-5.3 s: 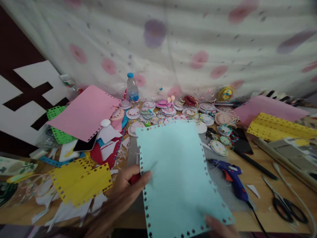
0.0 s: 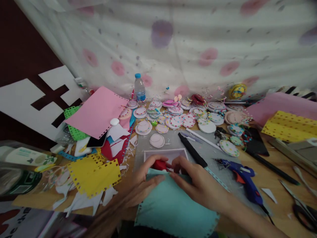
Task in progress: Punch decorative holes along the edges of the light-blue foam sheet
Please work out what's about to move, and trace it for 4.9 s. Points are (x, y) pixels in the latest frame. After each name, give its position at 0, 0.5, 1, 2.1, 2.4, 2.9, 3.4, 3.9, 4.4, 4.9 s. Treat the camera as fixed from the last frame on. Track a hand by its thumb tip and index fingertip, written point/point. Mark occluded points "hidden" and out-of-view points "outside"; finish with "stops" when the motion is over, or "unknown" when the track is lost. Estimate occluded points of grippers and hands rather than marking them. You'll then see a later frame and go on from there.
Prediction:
light-blue foam sheet: (176, 206) (179, 208) (170, 202) (177, 200) (177, 201) (171, 201) (172, 203) (172, 204) (175, 205) (172, 204)
small red craft punch: (160, 165) (168, 168) (180, 157) (163, 158) (163, 159) (166, 163) (166, 165) (166, 166) (168, 166) (166, 164)
left hand: (165, 176)/(168, 160) (170, 183)/(169, 158) (159, 165)/(157, 168) (159, 158)/(153, 171) (158, 156)/(157, 169) (158, 159)/(156, 168) (158, 162)/(158, 165) (159, 163)/(159, 166) (160, 164)/(162, 167) (172, 175)/(169, 157)
right hand: (173, 175)/(171, 172) (165, 172)/(168, 169) (182, 153)/(179, 152) (158, 151)/(163, 161) (160, 155)/(162, 163) (165, 173)/(165, 168) (165, 176)/(167, 168) (164, 179)/(169, 172) (168, 177)/(167, 172) (169, 170)/(166, 171)

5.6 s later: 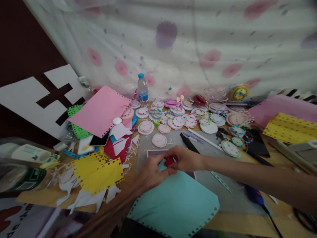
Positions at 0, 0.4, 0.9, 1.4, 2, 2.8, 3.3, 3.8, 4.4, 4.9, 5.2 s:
small red craft punch: (169, 161) (169, 159) (172, 153) (171, 157) (171, 154) (174, 166) (174, 165) (173, 166) (172, 166) (171, 166) (166, 163)
left hand: (175, 171)/(174, 159) (168, 173)/(169, 161) (163, 168)/(160, 172) (161, 167)/(158, 173) (160, 164)/(160, 166) (165, 165)/(167, 165) (163, 163)/(165, 165) (162, 163)/(164, 164) (162, 164)/(165, 165) (161, 165)/(163, 165) (159, 162)/(158, 165)
right hand: (172, 168)/(169, 168) (167, 169)/(167, 166) (167, 146)/(171, 158) (168, 152)/(168, 160) (170, 159)/(170, 159) (175, 179)/(174, 173) (175, 179)/(173, 172) (173, 179)/(172, 173) (173, 179)/(170, 172) (169, 178)/(170, 172) (164, 172)/(164, 168)

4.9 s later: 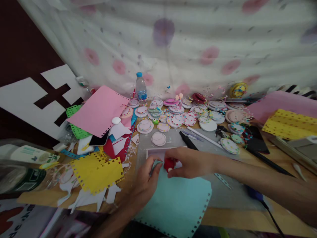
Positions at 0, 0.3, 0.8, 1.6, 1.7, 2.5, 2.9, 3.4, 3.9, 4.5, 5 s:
light-blue foam sheet: (176, 201) (173, 196) (173, 193) (176, 196) (175, 196) (174, 197) (173, 200) (174, 198) (175, 198) (171, 201) (174, 200)
left hand: (160, 163)/(162, 164) (157, 161)/(157, 164) (158, 158)/(156, 164) (160, 160)/(159, 166) (160, 162)/(160, 167) (160, 163)/(160, 169) (159, 163)/(160, 168) (159, 163)/(161, 167) (159, 162)/(162, 164) (175, 179)/(170, 159) (172, 173)/(172, 160)
right hand: (168, 177)/(169, 171) (163, 171)/(163, 167) (165, 168)/(164, 164) (168, 172)/(166, 167) (168, 174)/(168, 168) (169, 177)/(170, 171) (170, 181)/(170, 172) (169, 180)/(171, 173) (169, 175)/(168, 170) (170, 172)/(168, 171) (171, 169)/(168, 169)

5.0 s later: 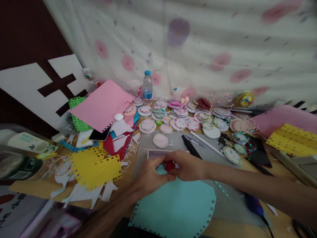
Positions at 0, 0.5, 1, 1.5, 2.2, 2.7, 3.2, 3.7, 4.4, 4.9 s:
light-blue foam sheet: (174, 205) (176, 203) (167, 204) (170, 201) (174, 203) (172, 202) (172, 202) (174, 202) (170, 211) (177, 211)
small red craft punch: (170, 166) (169, 162) (171, 155) (174, 158) (175, 169) (173, 167) (172, 167) (171, 166) (173, 151) (178, 153)
left hand: (174, 177)/(174, 162) (163, 174)/(165, 155) (158, 171)/(160, 170) (158, 167)/(161, 167) (163, 166)/(166, 165) (162, 165)/(165, 165) (159, 165)/(162, 165) (160, 169)/(162, 165) (159, 175)/(165, 169) (168, 174)/(172, 155)
right hand: (173, 172)/(170, 172) (168, 172)/(166, 166) (168, 150)/(169, 162) (173, 169)/(172, 165) (175, 184)/(172, 174) (173, 182)/(171, 173) (171, 181)/(171, 175) (171, 178)/(169, 170) (175, 146)/(169, 157) (176, 148)/(180, 163)

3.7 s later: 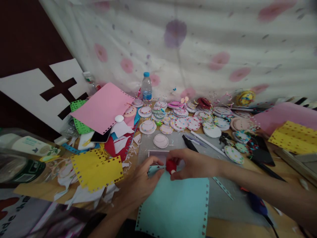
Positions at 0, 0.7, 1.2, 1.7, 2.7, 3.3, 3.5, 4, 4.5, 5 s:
light-blue foam sheet: (175, 202) (171, 212) (177, 211) (173, 206) (176, 207) (172, 194) (173, 195) (175, 186) (177, 193) (180, 204)
small red craft punch: (171, 166) (174, 152) (178, 153) (175, 153) (180, 163) (170, 155) (170, 155) (172, 147) (172, 154) (175, 163)
left hand: (161, 169)/(162, 165) (160, 175)/(165, 169) (168, 175)/(172, 155) (160, 169)/(163, 162) (162, 168)/(161, 166) (163, 163)/(161, 160) (163, 162)/(162, 160) (165, 159)/(165, 156) (163, 158)/(162, 154) (163, 162)/(164, 162)
right hand: (172, 179)/(170, 171) (175, 146)/(170, 158) (176, 149)/(180, 163) (177, 147)/(175, 159) (182, 178)/(180, 161) (171, 164)/(166, 154) (172, 162)/(167, 153) (173, 154)/(168, 145) (173, 166)/(170, 154) (175, 176)/(172, 169)

